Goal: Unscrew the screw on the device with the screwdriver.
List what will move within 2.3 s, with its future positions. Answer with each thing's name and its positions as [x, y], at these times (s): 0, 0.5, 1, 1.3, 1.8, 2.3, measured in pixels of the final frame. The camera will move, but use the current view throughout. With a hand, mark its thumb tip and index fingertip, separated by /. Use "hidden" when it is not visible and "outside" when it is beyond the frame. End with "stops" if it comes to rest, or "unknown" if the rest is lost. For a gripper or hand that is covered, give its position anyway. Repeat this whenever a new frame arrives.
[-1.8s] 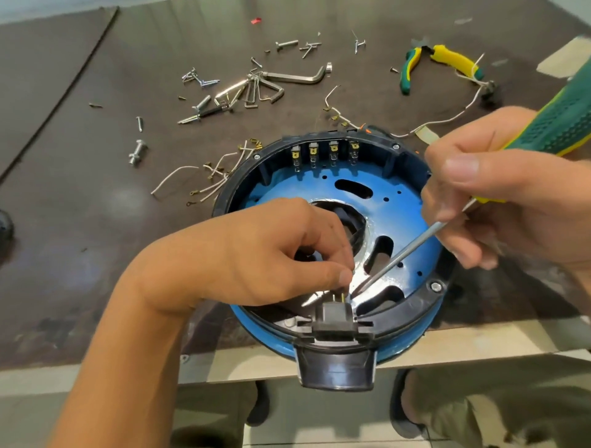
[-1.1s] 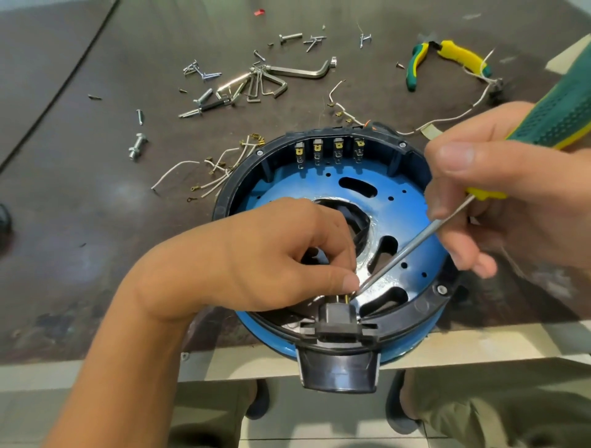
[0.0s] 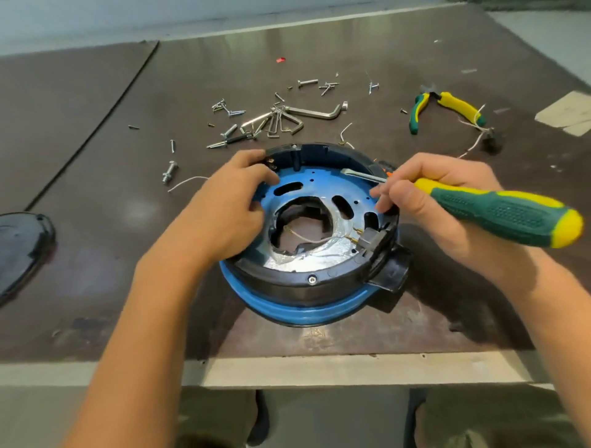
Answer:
green and yellow screwdriver: [439, 192] [445, 183] [473, 161] [490, 156] [442, 173] [491, 149]
round blue and black appliance base: [309, 233] [342, 258] [340, 258] [325, 268] [330, 278] [343, 268]
left hand: [254, 200]/[279, 176] [263, 220]/[255, 224] [304, 226]/[297, 204] [297, 248]/[266, 243] [318, 212]/[322, 167] [296, 220]/[287, 167]
right hand: [394, 182]/[387, 197] [392, 170]/[385, 184] [453, 118]/[408, 157] [456, 110]/[417, 152] [396, 137]/[378, 174] [424, 143]/[414, 151]

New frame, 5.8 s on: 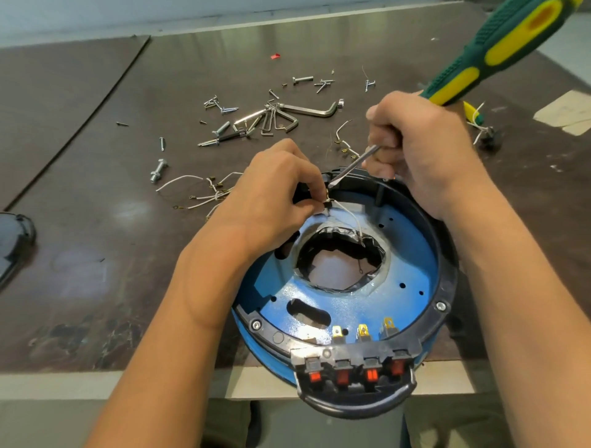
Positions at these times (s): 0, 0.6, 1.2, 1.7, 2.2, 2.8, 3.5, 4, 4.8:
green and yellow screwdriver: [439, 94] [440, 97] [440, 100] [424, 112] [483, 142] [474, 144] [467, 136] [468, 148] [463, 120]
left hand: [319, 205]/[330, 200] [328, 207]/[332, 201] [329, 207]/[334, 201] [330, 208]/[337, 201] stops

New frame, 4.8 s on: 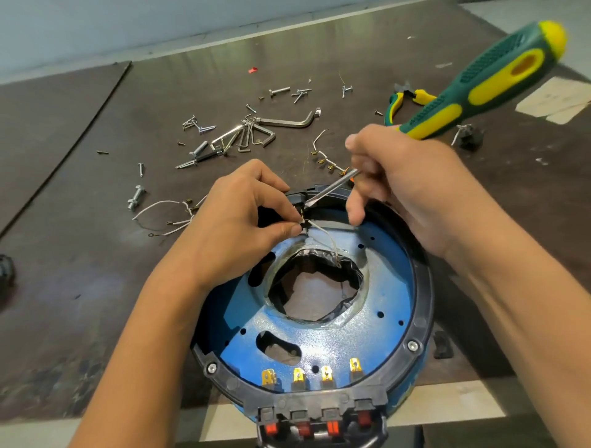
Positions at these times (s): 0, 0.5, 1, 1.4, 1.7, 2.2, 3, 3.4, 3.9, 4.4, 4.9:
green and yellow screwdriver: [420, 127] [422, 123] [424, 138] [436, 146] [428, 178] [437, 177] [424, 179] [417, 160] [413, 134] [423, 144] [427, 140]
short white wire with terminals: [326, 234] [327, 235] [328, 237] [330, 242] [328, 246] [316, 251] [297, 258] [298, 258] [302, 249] [299, 258] [295, 258]
left hand: [303, 227]/[306, 220] [301, 227]/[304, 221] [303, 227]/[305, 221] [304, 219]/[308, 221] [320, 215]/[304, 235] [304, 217]/[303, 226] [301, 217]/[301, 224] [301, 220]/[300, 229] [303, 230]/[296, 238] [302, 226]/[302, 238] [314, 219]/[307, 226]
right hand: [341, 144]/[375, 161] [356, 138]/[386, 144] [350, 147]/[391, 167] [364, 138]/[398, 180] [357, 157]/[381, 215] [359, 156]/[383, 206] [355, 157]/[376, 210] [352, 149]/[373, 186] [349, 136]/[371, 150] [351, 144]/[391, 169] [350, 145]/[392, 170]

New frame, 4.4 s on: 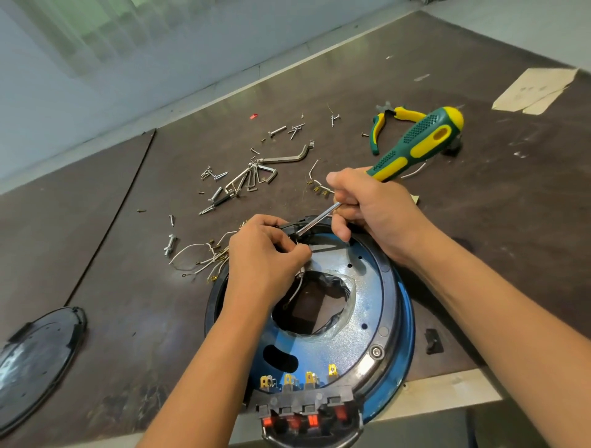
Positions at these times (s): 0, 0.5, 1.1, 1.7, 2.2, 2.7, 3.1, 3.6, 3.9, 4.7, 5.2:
green and yellow screwdriver: [380, 172] [382, 168] [357, 188] [345, 199] [333, 195] [339, 171] [332, 187] [343, 163] [344, 158] [328, 176] [336, 157]
round blue and black appliance base: [310, 325] [306, 325] [298, 329] [301, 331] stops
short white wire with terminals: [300, 280] [296, 280] [291, 282] [293, 281] [295, 281] [292, 282] [290, 282] hidden hidden hidden [288, 284]
left hand: [299, 252]/[299, 263] [307, 244]/[302, 252] [280, 251]/[283, 254] [282, 245]/[273, 271] [284, 239]/[277, 264] [284, 238]/[280, 257] [284, 239]/[280, 260] [286, 239]/[282, 261] stops
right hand: [325, 180]/[356, 197] [325, 180]/[357, 198] [301, 194]/[331, 223] [295, 202]/[330, 238] [289, 198]/[321, 232] [291, 191]/[312, 209] [288, 198]/[316, 226] [297, 185]/[307, 192] [297, 183]/[305, 186] [288, 189]/[310, 217] [291, 181]/[300, 192]

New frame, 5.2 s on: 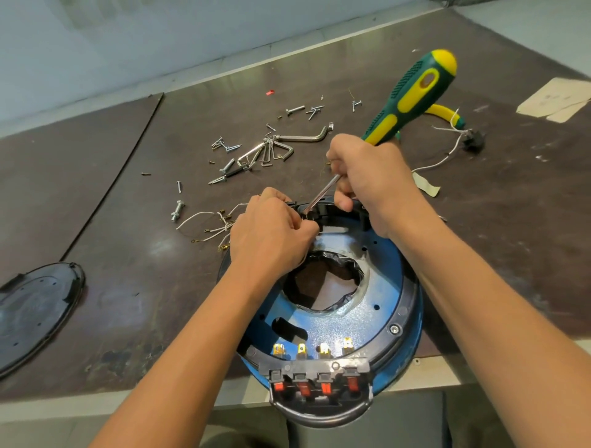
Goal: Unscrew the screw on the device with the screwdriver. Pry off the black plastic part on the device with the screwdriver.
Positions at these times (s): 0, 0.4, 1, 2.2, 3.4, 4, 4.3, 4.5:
green and yellow screwdriver: [379, 132] [372, 138] [370, 130] [365, 128] [402, 168] [441, 174] [417, 263] [422, 279]
short white wire with terminals: [305, 258] [305, 258] [304, 260] [305, 261] hidden hidden [187, 295] [187, 295]
left hand: [308, 218]/[302, 238] [308, 219]/[303, 238] [309, 220]/[302, 237] [313, 223]/[305, 237] [193, 210]/[197, 240] [212, 264]/[222, 242] [353, 402]/[337, 334] [351, 391]/[336, 328]
right hand: [327, 152]/[336, 163] [321, 153]/[336, 176] [324, 155]/[336, 156] [320, 158]/[333, 154] [344, 167]/[373, 195] [357, 162]/[391, 211] [339, 243]/[373, 296] [354, 250]/[373, 302]

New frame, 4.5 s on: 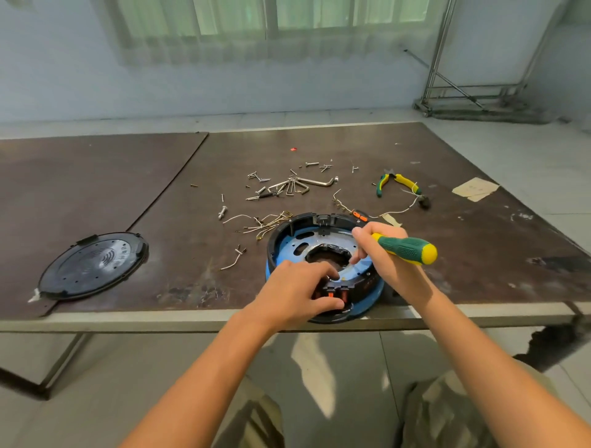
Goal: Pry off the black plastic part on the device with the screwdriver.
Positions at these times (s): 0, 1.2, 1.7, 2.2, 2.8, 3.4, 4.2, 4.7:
green and yellow screwdriver: [384, 243] [436, 286] [432, 312] [431, 315] [433, 293] [430, 286] [430, 300] [419, 270]
left hand: [344, 298]/[338, 272] [355, 279]/[348, 264] [351, 282]/[350, 262] [348, 280]/[350, 260] [349, 286]/[350, 265] [355, 278]/[353, 270] [351, 273]/[352, 273] [353, 272]/[352, 274]
right hand: [354, 228]/[361, 253] [402, 265]/[395, 281] [406, 285]/[391, 294] [405, 284]/[388, 296] [403, 267]/[387, 285] [400, 262]/[386, 282] [398, 272]/[385, 290] [390, 257]/[383, 275]

